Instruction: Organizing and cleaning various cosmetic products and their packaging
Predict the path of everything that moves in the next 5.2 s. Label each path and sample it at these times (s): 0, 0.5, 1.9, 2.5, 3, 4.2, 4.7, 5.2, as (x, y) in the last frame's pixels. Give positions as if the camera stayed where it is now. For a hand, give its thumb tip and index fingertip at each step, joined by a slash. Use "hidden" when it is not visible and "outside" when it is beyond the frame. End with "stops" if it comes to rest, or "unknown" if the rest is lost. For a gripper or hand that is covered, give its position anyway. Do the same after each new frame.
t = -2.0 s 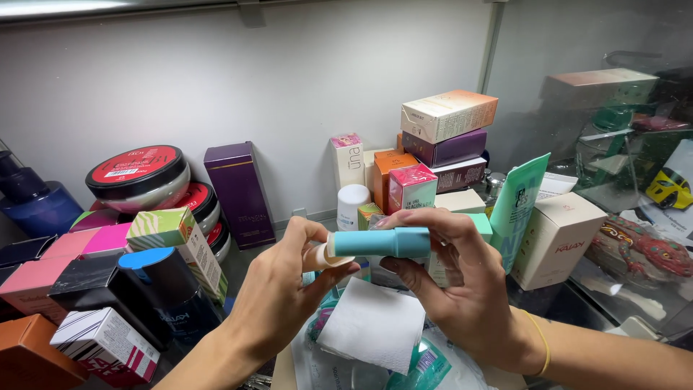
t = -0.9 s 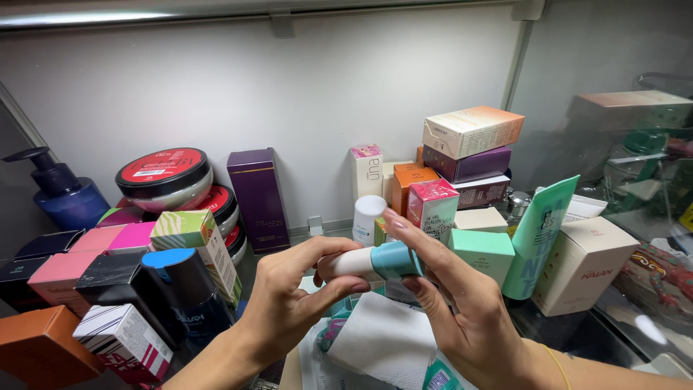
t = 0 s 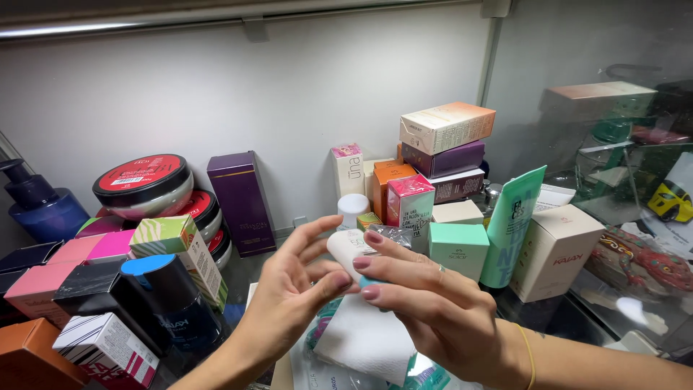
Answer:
white and teal sunscreen stick: (353, 258) (314, 241) (316, 258) (345, 290) (377, 229) (378, 245) (367, 248) (345, 252)
small light blue sunscreen box: hidden (315, 301) (315, 301) (312, 298) (310, 297) (328, 259) (326, 260) (335, 259)
white folded paper napkin: (366, 338) (366, 338) (349, 260) (394, 311) (424, 271) (419, 270) (409, 273) hidden
left hand: (349, 280)/(346, 224) (298, 224)/(329, 222) (287, 233)/(337, 254) (329, 261)/(354, 237) (330, 321)/(310, 280) (336, 274)/(339, 231) (336, 275)/(338, 231) (342, 277)/(335, 227)
right hand: (398, 302)/(371, 293) (360, 363)/(330, 336) (403, 270)/(355, 251) (351, 315)/(355, 266) (394, 251)/(406, 218) (384, 265)/(417, 224) (372, 283)/(402, 233) (374, 281)/(365, 267)

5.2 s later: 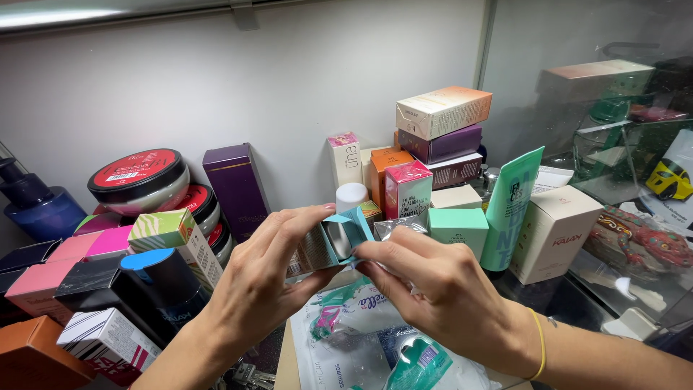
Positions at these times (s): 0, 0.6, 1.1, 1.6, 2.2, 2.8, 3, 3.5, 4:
small light blue sunscreen box: (328, 244) (324, 255) (312, 249) (315, 246) (297, 218) (322, 209) (325, 197) stops
white folded paper napkin: hidden hidden (365, 291) (354, 301) hidden hidden hidden hidden hidden
tall dark purple box: (236, 193) (236, 193) (236, 193) (236, 193) (236, 193) (236, 193) (236, 193) (236, 193) (255, 193)
left hand: (338, 263)/(329, 213) (348, 277)/(334, 230) (341, 264)/(325, 218) (332, 263)/(323, 230) (305, 233)/(301, 205) (319, 210)/(303, 197) (316, 203)/(313, 180) (310, 200)/(322, 179) (234, 173)/(227, 158)
right hand: (369, 266)/(360, 252) (368, 273)/(351, 246) (359, 287)/(336, 255) (355, 305)/(330, 269) (348, 356)/(327, 370) (349, 361)/(334, 374) (351, 359)/(336, 372) (351, 357)/(337, 370) (352, 363)/(340, 372)

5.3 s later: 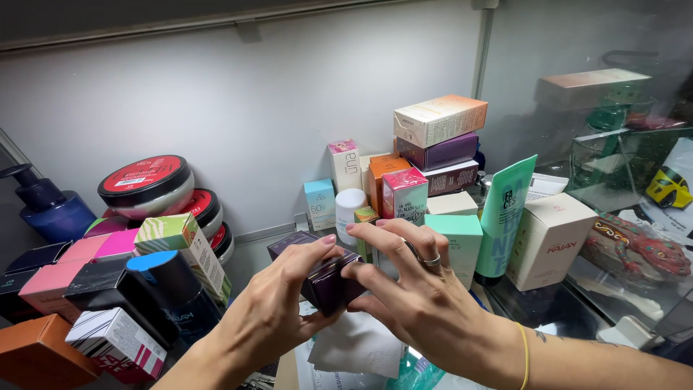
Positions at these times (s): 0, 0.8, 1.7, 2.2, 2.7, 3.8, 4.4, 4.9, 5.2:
white folded paper napkin: (357, 347) (357, 347) (357, 347) (357, 347) (357, 347) (335, 350) (306, 274) (312, 257) (316, 219)
tall dark purple box: (317, 269) (319, 274) (319, 272) (319, 274) (275, 243) (251, 235) stops
purple and peach cosmetic tube: hidden hidden hidden hidden (373, 260) (322, 255) (316, 219) (318, 221) (294, 264)
left hand: (342, 302)/(329, 251) (328, 287)/(333, 258) (314, 288)/(317, 299) (338, 302)/(337, 288) (281, 277)/(309, 223) (299, 239)/(332, 242) (256, 222)/(319, 226) (240, 248)/(321, 240) (231, 240)/(317, 226)
right hand: (347, 299)/(352, 273) (361, 311)/(370, 307) (351, 298)/(349, 286) (353, 289)/(374, 300) (428, 245)/(427, 247) (356, 388)/(321, 346) (309, 326)/(273, 300) (299, 348)/(286, 259) (301, 315)/(307, 220)

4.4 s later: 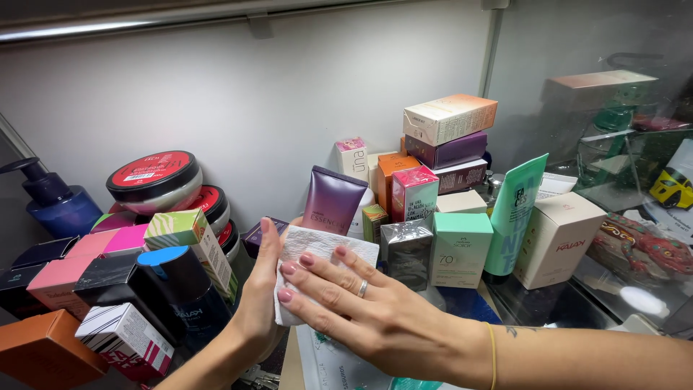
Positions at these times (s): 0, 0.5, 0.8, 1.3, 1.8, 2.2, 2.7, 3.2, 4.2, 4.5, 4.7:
white folded paper napkin: (323, 271) (327, 254) (332, 216) (311, 270) (321, 254) (317, 259) (317, 264) (303, 308) (337, 234) (318, 299) (331, 325)
purple and peach cosmetic tube: (328, 217) (330, 218) (308, 262) (314, 218) (295, 252) (311, 283) (311, 274) (312, 246) (289, 275) (247, 223) (335, 274)
left hand: (268, 219)/(329, 223) (254, 244)/(331, 238) (247, 237)/(329, 224) (288, 227)/(308, 241) (288, 220)/(314, 225) (315, 254)/(337, 238) (290, 231)/(337, 235) (288, 220)/(339, 250) (277, 219)/(319, 228) (246, 220)/(256, 203) (333, 288)/(330, 257)
right hand: (325, 324)/(289, 297) (313, 345)/(302, 256) (315, 312)/(323, 217) (319, 359)/(298, 272) (321, 370)/(313, 258) (318, 364)/(307, 261) (322, 330)/(306, 268) (321, 363)/(285, 338) (378, 269)/(325, 238) (322, 336)/(321, 252) (340, 302)/(351, 215)

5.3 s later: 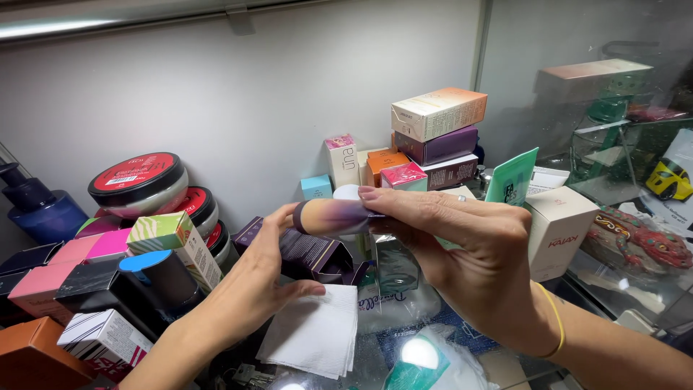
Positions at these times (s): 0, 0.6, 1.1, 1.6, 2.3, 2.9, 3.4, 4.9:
white folded paper napkin: (312, 330) (312, 330) (312, 330) (312, 330) (312, 330) (312, 330) (312, 330) (314, 236)
tall dark purple box: (301, 252) (295, 253) (287, 220) (299, 240) (306, 241) (307, 245) (303, 241) (334, 189)
purple and peach cosmetic tube: (336, 217) (343, 220) (340, 222) (352, 230) hidden hidden hidden hidden
left hand: (321, 289)/(300, 206) (307, 278)/(311, 226) (290, 248)/(283, 219) (302, 269)/(312, 213) (313, 265)/(301, 208) (317, 267)/(308, 221) (307, 264)/(291, 213) (319, 266)/(332, 246)
right hand: (380, 220)/(367, 202) (389, 214)/(377, 196) (393, 230)/(389, 206) (388, 210)/(393, 160) (371, 246)/(339, 244) (370, 249)/(327, 249) (346, 298)/(294, 299) (351, 274)/(308, 257)

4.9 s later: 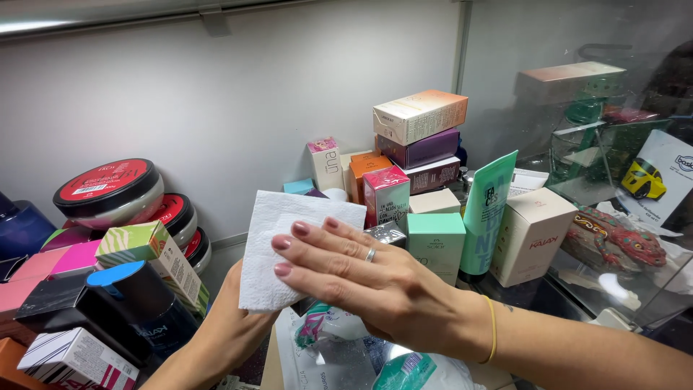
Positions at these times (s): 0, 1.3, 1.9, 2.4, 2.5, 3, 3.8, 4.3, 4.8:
white folded paper napkin: (292, 247) (270, 270) (278, 250) (261, 299) (267, 313) (280, 233) (292, 263) (281, 341) (297, 315)
tall dark purple box: (315, 195) (266, 272) (276, 270) (261, 240) (263, 239) (307, 316) (298, 235) (281, 253) (236, 239)
left hand: (300, 276)/(314, 254) (231, 224)/(294, 224) (242, 224)/(294, 218) (220, 221)/(243, 213) (219, 225)/(223, 217) (241, 227)/(283, 210) (268, 232)/(295, 225) (248, 219)/(281, 222) (199, 202)/(245, 207)
right hand: (332, 286)/(285, 270) outside/(278, 274) (305, 380)/(285, 248) (305, 378)/(265, 315) (305, 356)/(266, 332) (285, 350)/(277, 245) (295, 341)/(267, 286) (314, 374)/(283, 371) (310, 349)/(279, 341)

